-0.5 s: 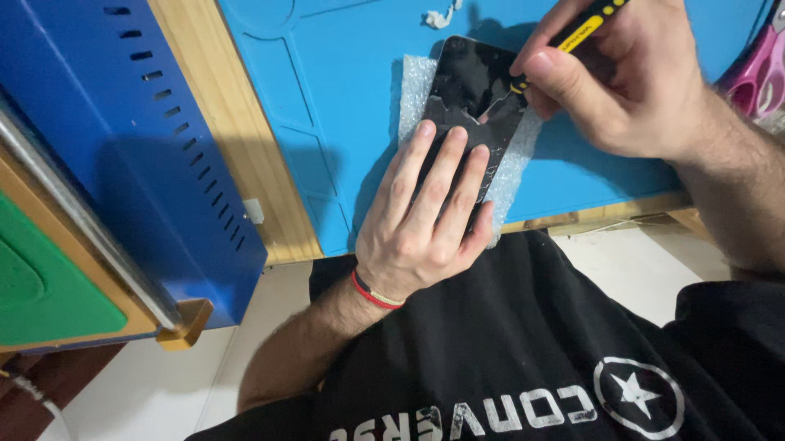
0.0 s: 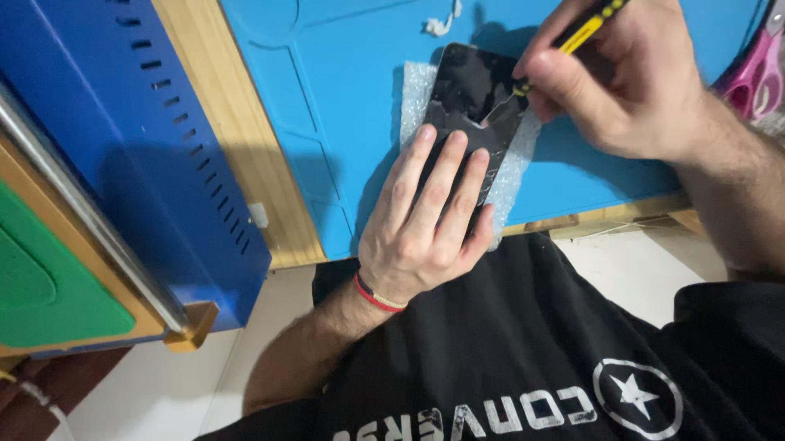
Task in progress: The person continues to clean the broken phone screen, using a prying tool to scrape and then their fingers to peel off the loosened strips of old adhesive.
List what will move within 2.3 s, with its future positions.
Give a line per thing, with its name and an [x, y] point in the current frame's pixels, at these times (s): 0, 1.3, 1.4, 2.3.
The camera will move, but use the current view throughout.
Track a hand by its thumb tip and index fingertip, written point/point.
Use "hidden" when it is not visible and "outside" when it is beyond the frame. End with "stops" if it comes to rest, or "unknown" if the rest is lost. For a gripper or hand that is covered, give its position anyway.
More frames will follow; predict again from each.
yellow and black prying tool: [570, 42] [583, 35] [589, 24] [583, 36]
right hand: [532, 58]/[524, 68] [535, 73]/[533, 78] [548, 61]/[541, 68] [539, 68]/[540, 69]

